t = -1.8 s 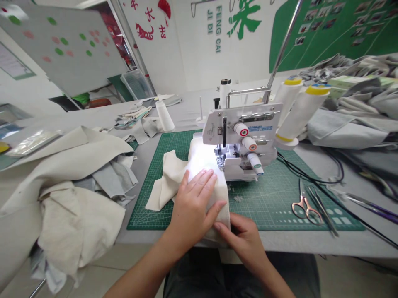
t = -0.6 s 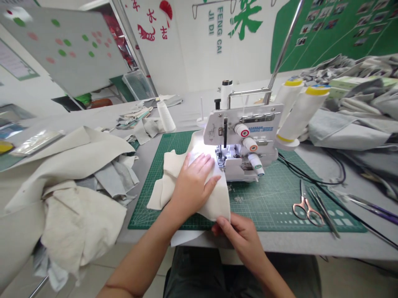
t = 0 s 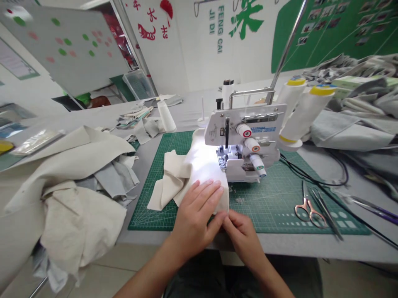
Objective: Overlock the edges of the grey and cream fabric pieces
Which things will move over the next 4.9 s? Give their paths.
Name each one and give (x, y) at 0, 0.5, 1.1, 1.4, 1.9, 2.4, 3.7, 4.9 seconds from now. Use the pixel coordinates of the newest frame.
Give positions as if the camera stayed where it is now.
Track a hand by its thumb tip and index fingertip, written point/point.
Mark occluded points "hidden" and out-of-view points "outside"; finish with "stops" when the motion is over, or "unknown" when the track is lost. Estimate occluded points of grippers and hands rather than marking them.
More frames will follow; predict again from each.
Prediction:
cream fabric piece: (188, 172) (188, 169) (187, 168) (185, 168) (184, 166) (183, 165) (179, 157) (177, 183)
left hand: (222, 211)/(225, 189) (221, 200)/(223, 180) (222, 212)/(226, 192) (221, 206)/(223, 184) (220, 202)/(223, 180) (222, 199)/(222, 174) (209, 166)/(210, 154) (226, 104)/(229, 116)
right hand: (219, 213)/(218, 230) (217, 204)/(214, 223) (217, 193)/(215, 211) (218, 197)/(216, 213) (213, 203)/(210, 217) (210, 206)/(210, 220) (185, 215)/(184, 187) (180, 214)/(184, 180)

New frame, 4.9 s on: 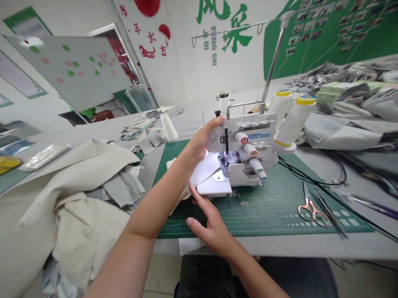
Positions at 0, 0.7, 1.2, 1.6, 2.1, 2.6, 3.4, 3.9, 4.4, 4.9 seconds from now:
cream fabric piece: (183, 189) (183, 189) (178, 183) (198, 216) (205, 227) (201, 215) (202, 231) (201, 226) stops
left hand: (224, 116)/(228, 125) (227, 115)/(227, 114) (213, 173)/(221, 169) (220, 185)/(224, 174) (223, 194)/(224, 178) (212, 142)/(206, 123) (222, 180)/(221, 171) (227, 204)/(227, 182) (225, 199)/(227, 182) (225, 198)/(226, 181)
right hand: (188, 219)/(190, 186) (188, 220)/(190, 187) (196, 220)/(193, 194) (235, 218)/(227, 208) (232, 205)/(230, 184) (223, 200)/(221, 183) (224, 201)/(221, 182) (224, 211)/(224, 220) (219, 221)/(216, 224) (219, 221)/(213, 221)

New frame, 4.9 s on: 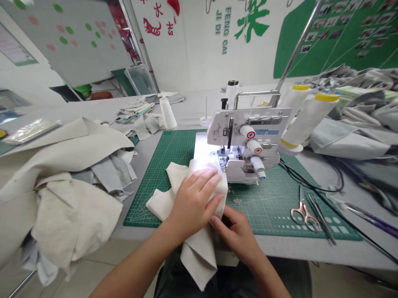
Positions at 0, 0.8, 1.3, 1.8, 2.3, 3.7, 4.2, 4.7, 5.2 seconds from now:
cream fabric piece: (190, 217) (190, 215) (190, 214) (189, 203) (190, 199) (192, 197) (192, 195) (192, 186) (192, 185)
right hand: (211, 216)/(204, 216) (210, 216)/(206, 218) (212, 214)/(209, 220) (214, 215)/(214, 224) (214, 218)/(220, 229) (215, 218)/(230, 233) (211, 218)/(217, 234) (211, 217)/(221, 235) (215, 214)/(223, 233)

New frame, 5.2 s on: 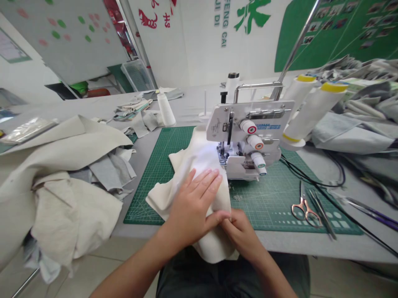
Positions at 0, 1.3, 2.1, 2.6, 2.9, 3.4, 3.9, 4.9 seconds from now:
cream fabric piece: (192, 182) (192, 176) (190, 174) (189, 173) (191, 172) (190, 170) (190, 167) (188, 161)
left hand: (231, 215)/(223, 177) (231, 219)/(227, 186) (233, 202)/(224, 171) (231, 198)/(221, 167) (228, 215)/(231, 192) (223, 215)/(227, 192) (222, 206)/(225, 184) (223, 204)/(222, 176)
right hand: (215, 211)/(224, 230) (210, 216)/(214, 233) (210, 215)/(208, 233) (212, 211)/(204, 228) (212, 209)/(214, 227) (212, 199)/(212, 222) (211, 192)/(208, 212) (207, 197)/(202, 203)

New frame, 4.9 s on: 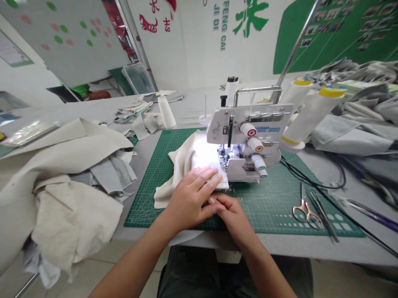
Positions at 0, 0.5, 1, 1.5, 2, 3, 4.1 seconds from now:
cream fabric piece: (188, 164) (187, 162) (186, 162) (181, 163) (181, 161) (182, 160) (177, 169)
rose-gold scissors: (305, 209) (305, 209) (305, 209) (305, 209) (305, 209) hidden (204, 166)
left hand: (224, 207)/(223, 179) (228, 205)/(222, 171) (229, 196)/(220, 165) (231, 189)/(220, 159) (215, 158)/(216, 158) (214, 151)/(215, 152) (206, 152)/(207, 154)
right hand: (208, 200)/(202, 206) (208, 201)/(203, 212) (208, 200)/(202, 212) (255, 211)/(249, 209) (309, 217)/(308, 210) unknown

